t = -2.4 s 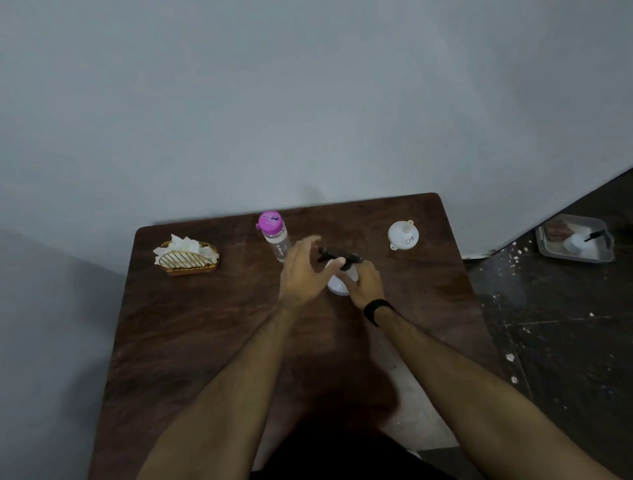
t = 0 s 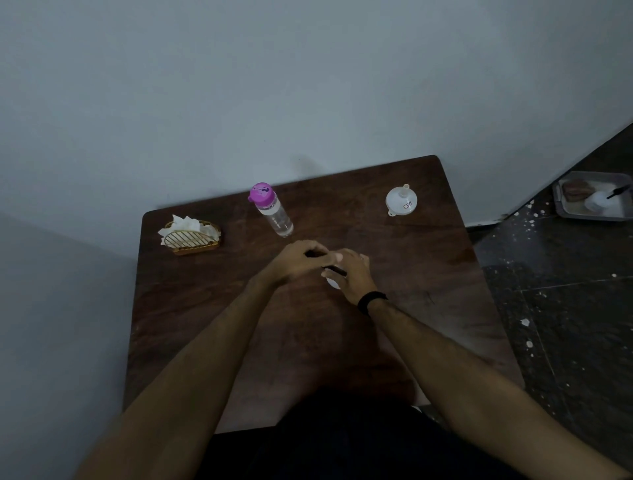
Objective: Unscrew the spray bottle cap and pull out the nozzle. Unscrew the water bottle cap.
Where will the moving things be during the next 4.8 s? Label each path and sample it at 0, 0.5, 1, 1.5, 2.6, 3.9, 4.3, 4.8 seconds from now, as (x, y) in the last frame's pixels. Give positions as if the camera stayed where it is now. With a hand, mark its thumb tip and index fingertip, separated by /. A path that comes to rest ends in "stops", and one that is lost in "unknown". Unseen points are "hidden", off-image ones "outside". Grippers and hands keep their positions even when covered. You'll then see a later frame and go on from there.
white spray bottle body: (334, 281) (339, 273) (339, 275) (337, 274) (320, 282) (290, 276) stops
black spray nozzle with tube: (327, 261) (329, 239) (328, 251) (308, 240) (210, 316) stops
clear water bottle: (277, 217) (277, 217) (277, 217) (277, 217) (277, 217) (277, 217) (271, 218) (265, 269)
pink bottle cap: (261, 194) (261, 194) (261, 194) (261, 194) (261, 194) (261, 194) (253, 196) (244, 245)
left hand: (331, 261)/(326, 257) (345, 243)/(320, 247) (336, 251)/(309, 254) (318, 233)/(311, 241) (222, 308)/(215, 315) (314, 285)/(303, 260) (256, 243)/(250, 226) (256, 248)/(246, 227)
right hand: (323, 269)/(327, 259) (328, 263)/(335, 254) (328, 263)/(332, 255) (329, 265)/(333, 255) (336, 274)/(343, 262) (294, 237)/(305, 223) (246, 220)/(255, 196) (249, 264)/(249, 243)

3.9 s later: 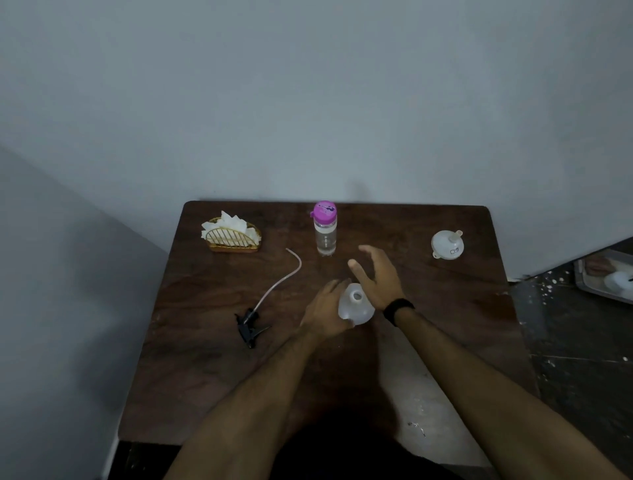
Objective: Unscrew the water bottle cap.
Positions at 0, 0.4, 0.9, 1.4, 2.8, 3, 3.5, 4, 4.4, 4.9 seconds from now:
white spray bottle body: (356, 305) (368, 297) stops
clear water bottle: (325, 237) (321, 235) (307, 286) (311, 305) (329, 295) (327, 292) (343, 302) (341, 298) (334, 294) (333, 298)
pink bottle cap: (324, 212) (316, 212) (304, 260) (299, 286) (317, 283) (307, 268) (303, 309) stops
left hand: (357, 313)/(345, 284) (307, 258)/(303, 241) (314, 265)/(305, 241) (311, 284)/(296, 283) (319, 303)/(318, 274) (316, 269)/(297, 279) (311, 323)/(296, 302) (308, 333)/(291, 301) (332, 341)/(327, 329) (411, 342)/(408, 321)
right hand: (351, 261)/(360, 249) (303, 233)/(315, 212) (299, 279)/(303, 257) (289, 306)/(297, 295) (309, 300)/(320, 280) (304, 303)/(319, 281) (322, 310)/(339, 292) (321, 308)/(338, 288) (312, 308)/(335, 284) (434, 275)/(448, 265)

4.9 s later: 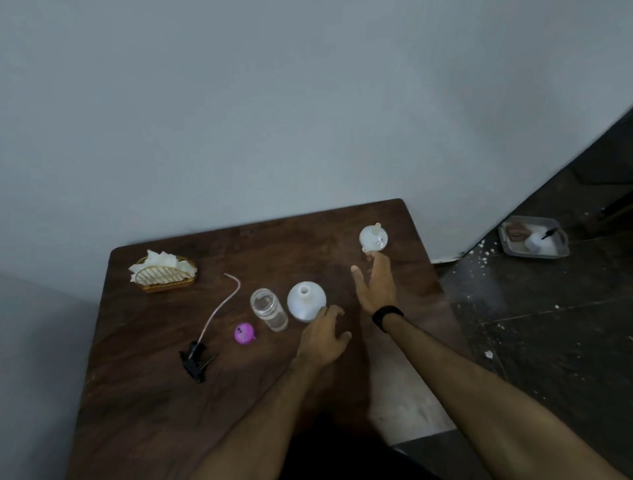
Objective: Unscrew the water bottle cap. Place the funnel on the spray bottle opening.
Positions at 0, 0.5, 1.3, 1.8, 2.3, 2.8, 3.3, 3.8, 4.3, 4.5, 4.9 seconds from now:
white spray bottle body: (307, 301) (307, 301) (307, 301) (304, 296) (326, 307) (329, 314) (328, 315) (324, 317) (320, 316) stops
white plastic funnel: (373, 238) (371, 235) (344, 259) (343, 254) (320, 266) (325, 281) (324, 288) stops
left hand: (349, 333)/(344, 315) (360, 304)/(346, 283) (356, 272)/(346, 277) (326, 289)/(313, 286) (325, 296)/(315, 291) (328, 305)/(318, 311) (334, 309)/(315, 300) (341, 322)/(311, 287) unknown
right hand: (355, 267)/(367, 255) (369, 243)/(376, 214) (358, 268)/(358, 260) (338, 274)/(334, 269) (314, 287)/(322, 270) (325, 296)/(330, 279) (325, 301)/(329, 282) (329, 308)/(330, 281) (290, 301)/(285, 281) (257, 329)/(265, 285) (247, 325)/(259, 294)

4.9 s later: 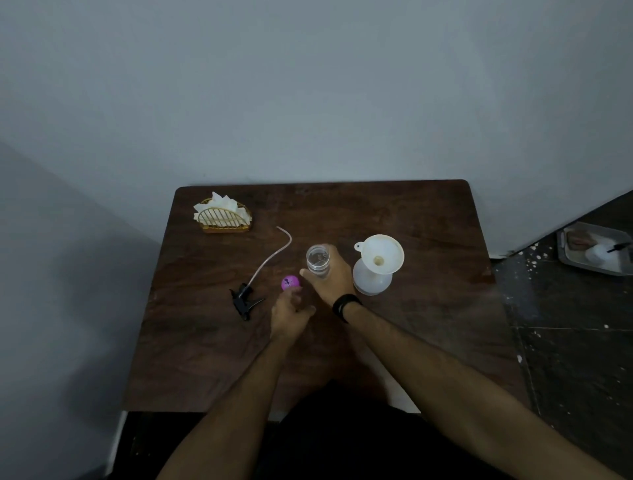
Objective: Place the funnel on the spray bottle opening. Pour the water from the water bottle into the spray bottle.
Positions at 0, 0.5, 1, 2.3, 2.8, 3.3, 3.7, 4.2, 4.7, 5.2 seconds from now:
clear water bottle: (318, 264) (373, 305) (423, 259) (445, 234) (446, 233) (446, 234) (446, 231) (447, 227) (446, 226) (445, 221)
left hand: (311, 311)/(302, 293) (331, 297)/(320, 269) (396, 280)/(364, 231) (392, 278)/(371, 242) stops
right hand: (301, 275)/(315, 249) (355, 308)/(368, 294) (413, 270)/(423, 255) (422, 249)/(412, 232) (423, 248)/(413, 231) (425, 248)/(414, 233) (421, 245)/(413, 231) stops

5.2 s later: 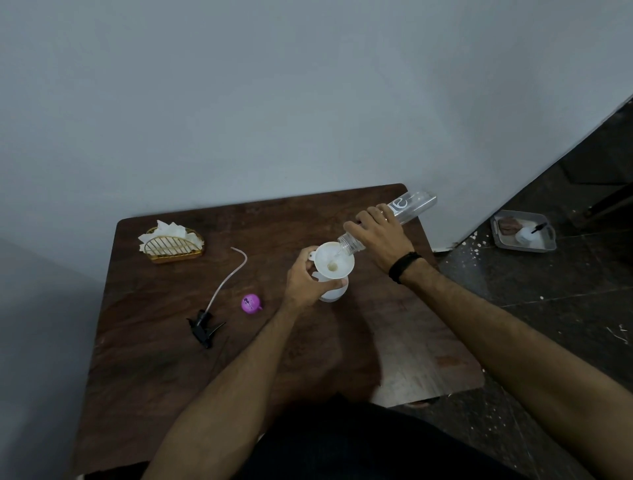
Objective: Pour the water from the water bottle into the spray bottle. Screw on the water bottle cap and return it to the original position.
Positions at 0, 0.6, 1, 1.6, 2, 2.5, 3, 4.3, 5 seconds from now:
clear water bottle: (387, 222) (382, 210) (372, 208) (350, 210) (252, 234) (263, 278) (250, 278) (254, 288) (253, 285)
pink bottle cap: (251, 303) (251, 303) (251, 303) (251, 303) (251, 303) (255, 316) (216, 277) (237, 279) (236, 271)
left hand: (346, 281)/(322, 251) (344, 281)/(322, 251) (345, 281)/(323, 251) (304, 295)/(285, 266) (261, 315)/(246, 281) (253, 327)/(260, 311) (217, 272)/(221, 266) (246, 293)/(248, 274) (256, 275)/(235, 264)
right hand: (366, 242)/(358, 230) (363, 237)/(351, 232) (353, 230)/(342, 235) (335, 230)/(316, 208) (234, 256)/(241, 225) (255, 298)/(259, 272) (242, 298)/(246, 271) stops

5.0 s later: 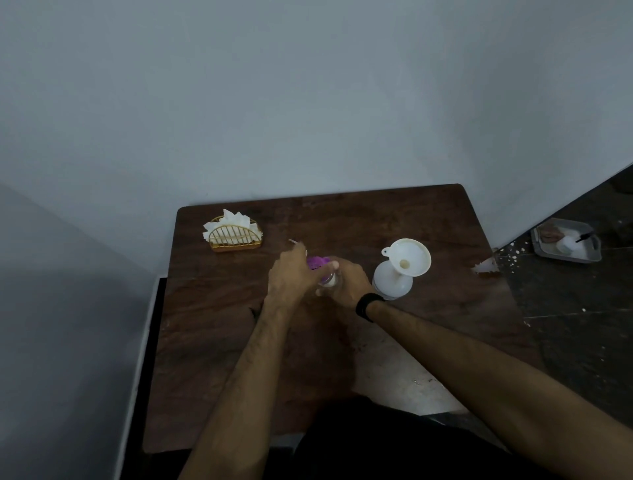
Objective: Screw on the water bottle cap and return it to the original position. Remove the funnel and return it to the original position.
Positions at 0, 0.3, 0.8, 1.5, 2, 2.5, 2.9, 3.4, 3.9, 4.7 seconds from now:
black spray nozzle with tube: (254, 313) (254, 313) (254, 313) (254, 313) (254, 313) (254, 313) (254, 313) (268, 308) (289, 311) (317, 304)
clear water bottle: (327, 278) (332, 280) (332, 278) (333, 222) (334, 204) (335, 210) stops
pink bottle cap: (316, 262) (323, 270) (325, 266) (336, 194) (336, 175) (337, 183) stops
left hand: (335, 268)/(309, 256) (327, 294)/(332, 258) (326, 278)/(325, 258) (321, 266)/(304, 250) (324, 269)/(307, 251) (316, 277)/(302, 259) (304, 285)/(288, 268) (284, 307)/(247, 301) (292, 325)/(283, 308) (404, 282)/(390, 268)
right hand: (316, 293)/(319, 267) (319, 293)/(320, 268) (320, 293)/(323, 267) (321, 219)/(338, 197) (324, 202)/(337, 178) (324, 209)/(344, 183) (323, 211)/(349, 205) (305, 267)/(316, 242) (330, 298)/(320, 273) (396, 279)/(396, 242)

